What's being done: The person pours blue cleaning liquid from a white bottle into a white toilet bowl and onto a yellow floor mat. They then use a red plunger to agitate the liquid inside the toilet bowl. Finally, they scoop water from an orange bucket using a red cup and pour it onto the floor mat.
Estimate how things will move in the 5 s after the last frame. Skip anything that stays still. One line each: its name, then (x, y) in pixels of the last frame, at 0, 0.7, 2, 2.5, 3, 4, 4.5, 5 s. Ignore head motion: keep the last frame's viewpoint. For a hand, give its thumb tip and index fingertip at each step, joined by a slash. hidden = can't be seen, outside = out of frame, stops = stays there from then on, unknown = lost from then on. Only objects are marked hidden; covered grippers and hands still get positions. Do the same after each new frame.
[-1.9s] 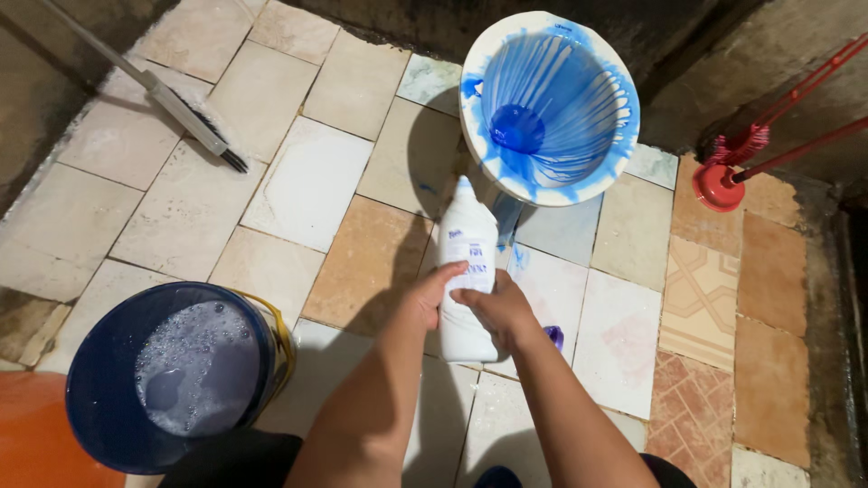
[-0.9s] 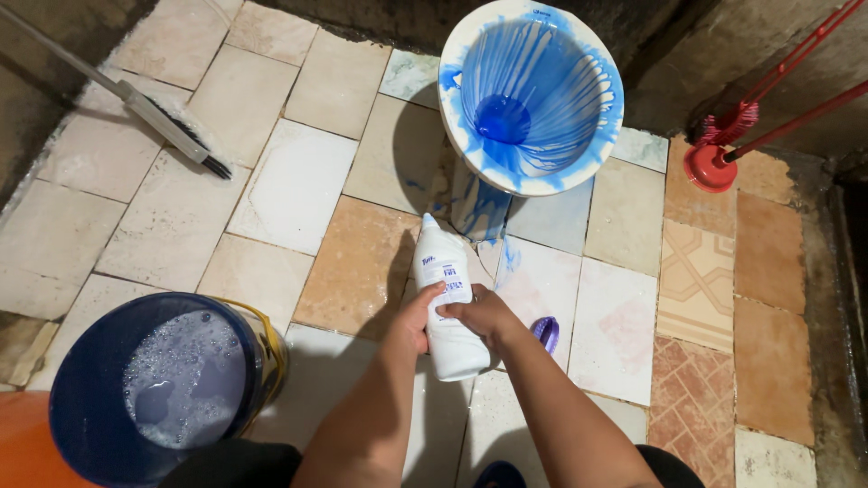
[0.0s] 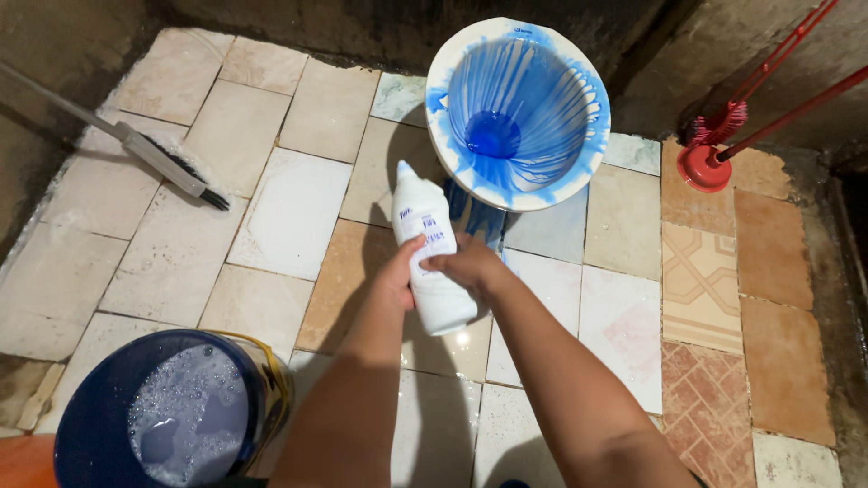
white Tuff cleaner bottle: (430, 251) (418, 209) (544, 109) (517, 224) (496, 200) (518, 217) (494, 219) (499, 155)
left hand: (422, 238)/(441, 246) (414, 199)/(420, 202) (551, 96)/(537, 103) (521, 216)/(517, 212) (487, 193)/(483, 197) (524, 243)/(490, 219) (484, 255)/(466, 232) (459, 205)/(456, 208)
right hand: (427, 266)/(438, 249) (420, 230)/(423, 209) (559, 126)/(546, 109) (527, 244)/(520, 220) (485, 245)/(490, 199) (535, 227)/(496, 223) (499, 224)/(482, 216) (488, 166)/(496, 152)

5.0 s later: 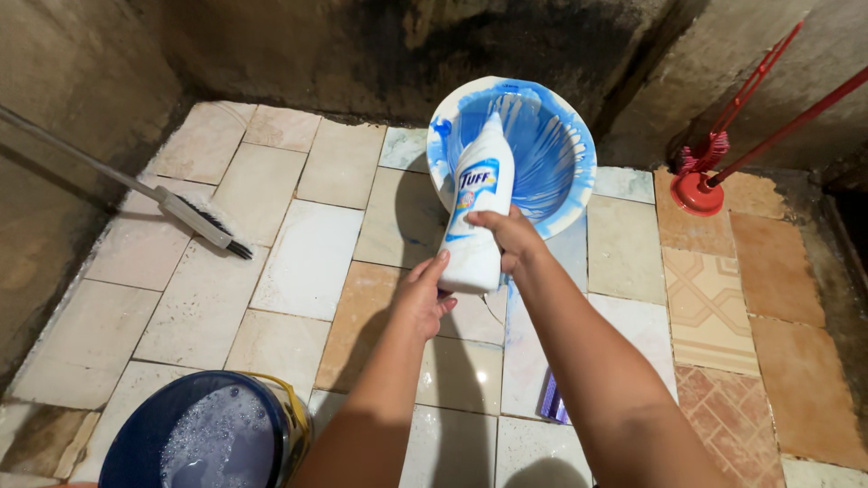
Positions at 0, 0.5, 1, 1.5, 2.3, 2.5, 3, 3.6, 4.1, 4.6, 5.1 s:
white Tuff cleaner bottle: (479, 206) (500, 195) (554, 259) (520, 290) (640, 314) (622, 324) (539, 346) (498, 373) (477, 353) (524, 327) (562, 318)
small blue bottle cap: hidden (460, 286) (475, 323) (499, 342) (537, 371) (534, 373) (496, 392) (452, 413) (432, 383) hidden hidden
left hand: (446, 253)/(446, 257) (464, 251)/(465, 254) (483, 304)/(482, 298) (492, 305)/(514, 311) (553, 346)/(550, 348) (550, 347)/(545, 350) (517, 369)/(522, 369) (460, 374)/(465, 391) (441, 350)/(451, 363) (474, 349)/(485, 354) (494, 329)/(502, 342)
right hand: (469, 216)/(477, 204) (493, 200)/(488, 192) (556, 255)/(540, 257) (522, 299)/(528, 277) (632, 319)/(650, 311) (615, 328)/(622, 316) (551, 363)/(537, 340) (498, 382)/(507, 366) (477, 361)/(483, 343) (516, 355)/(531, 326) (547, 342)/(572, 320)

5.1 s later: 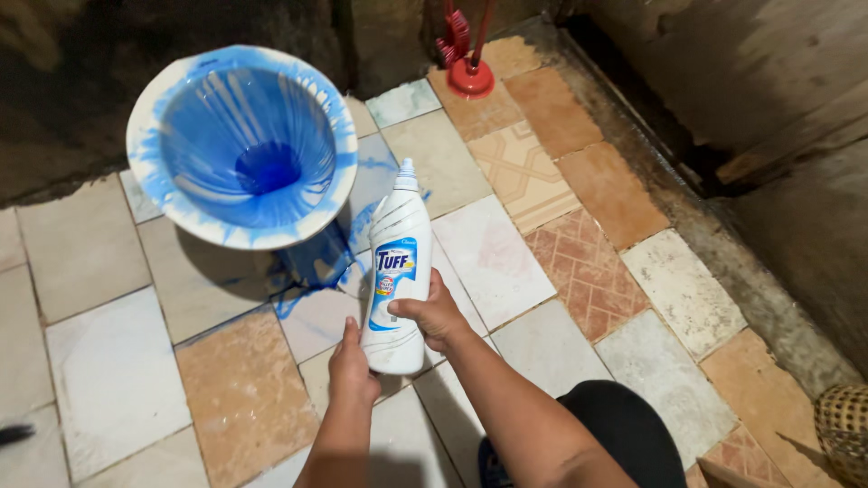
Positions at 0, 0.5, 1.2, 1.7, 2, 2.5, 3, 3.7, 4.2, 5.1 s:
white Tuff cleaner bottle: (399, 271) (415, 236) (436, 291) outside (615, 372) outside outside outside outside outside
left hand: (348, 322)/(366, 325) (374, 294)/(392, 300) (411, 352)/(415, 321) outside/(415, 483) outside/(606, 408) outside outside outside outside outside
right hand: (392, 308)/(406, 268) (415, 279)/(435, 226) (466, 430)/(493, 272) unknown

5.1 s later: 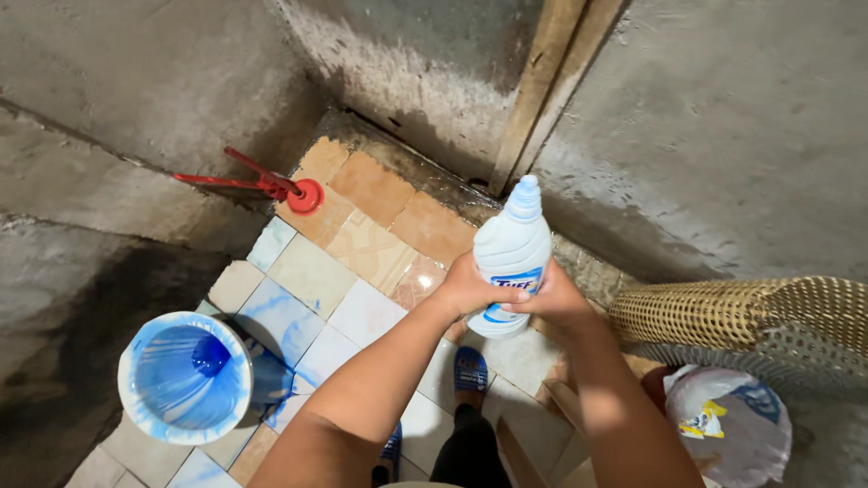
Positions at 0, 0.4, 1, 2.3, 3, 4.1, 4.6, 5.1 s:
white Tuff cleaner bottle: (511, 260) (502, 257) (681, 216) (595, 230) (574, 242) (503, 273) (341, 331) (274, 356)
yellow perforated floor mat: (732, 312) (732, 312) (732, 312) (753, 241) (786, 318) (658, 252) (549, 298) (416, 287)
left hand: (522, 296)/(517, 252) (523, 286)/(515, 244) (697, 244)/(691, 208) (610, 262)/(600, 228) (589, 268)/(578, 234) (521, 299)/(512, 265) (361, 355)/(349, 323) (290, 378)/(278, 348)
right hand: (507, 308)/(509, 247) (515, 310)/(509, 259) (740, 234)/(780, 222) outside outside (702, 251)/(697, 247) (682, 239)/(683, 234) (481, 318)/(481, 311)

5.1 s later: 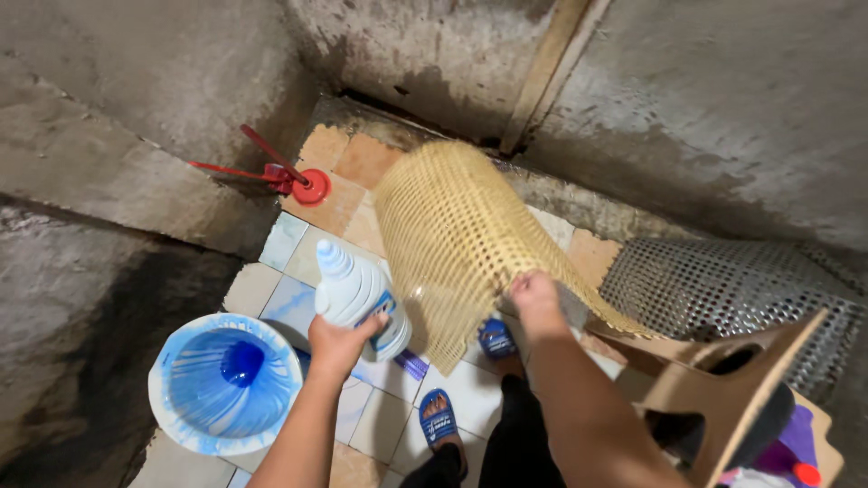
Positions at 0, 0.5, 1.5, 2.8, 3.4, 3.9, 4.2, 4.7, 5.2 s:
white Tuff cleaner bottle: (361, 300) (341, 293) (327, 302) (375, 311) (378, 315) (360, 321) (356, 332) (345, 340) (346, 355)
yellow perforated floor mat: (461, 244) (430, 242) (458, 239) (431, 260) (389, 285) (393, 295) (387, 300) (399, 287) (439, 282)
left hand: (381, 318)/(362, 294) (364, 305)/(341, 284) (350, 320)/(328, 294) (392, 329)/(376, 304) (395, 327)/(382, 312) (376, 331)/(364, 321) (372, 341)/(357, 329) (364, 350)/(344, 333) (366, 372)/(336, 349)
right hand: (529, 264)/(529, 257) (493, 233)/(496, 221) (513, 296)/(512, 306) (528, 342)/(519, 351) (471, 348)/(471, 355) (434, 333)/(434, 339) (432, 327)/(426, 327) (486, 256)/(480, 255) (535, 222)/(534, 224)

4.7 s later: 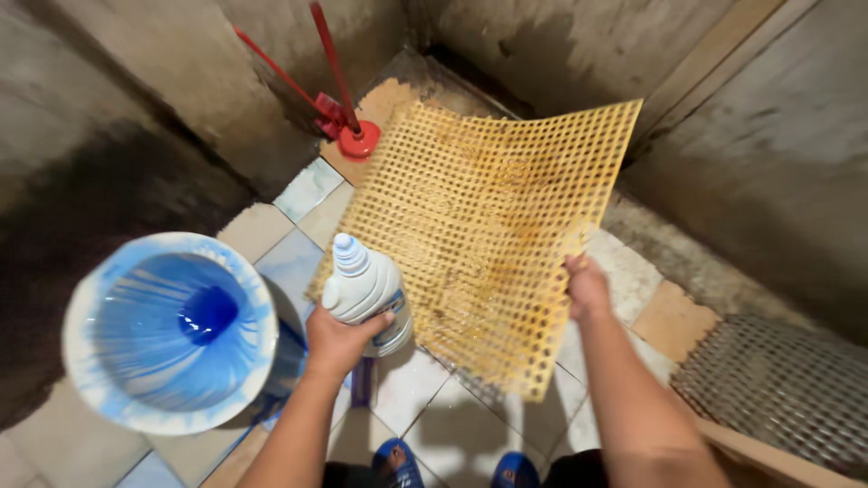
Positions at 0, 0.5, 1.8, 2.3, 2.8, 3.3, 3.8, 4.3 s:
white Tuff cleaner bottle: (368, 294) (375, 305) (480, 269) (597, 262) (584, 254) (538, 213) (512, 189) (486, 180)
yellow perforated floor mat: (475, 237) (586, 219) (855, 319) outside outside outside outside outside
left hand: (389, 317)/(369, 285) (400, 342)/(362, 291) (506, 317)/(465, 263) (624, 303)/(586, 243) (600, 301)/(578, 239) (552, 259)/(530, 202) (532, 239)/(510, 177) (498, 221)/(477, 171)
right hand: (566, 254)/(557, 252) (683, 213)/(678, 216) outside outside outside outside (712, 272)/(708, 268) (785, 305)/(787, 297)

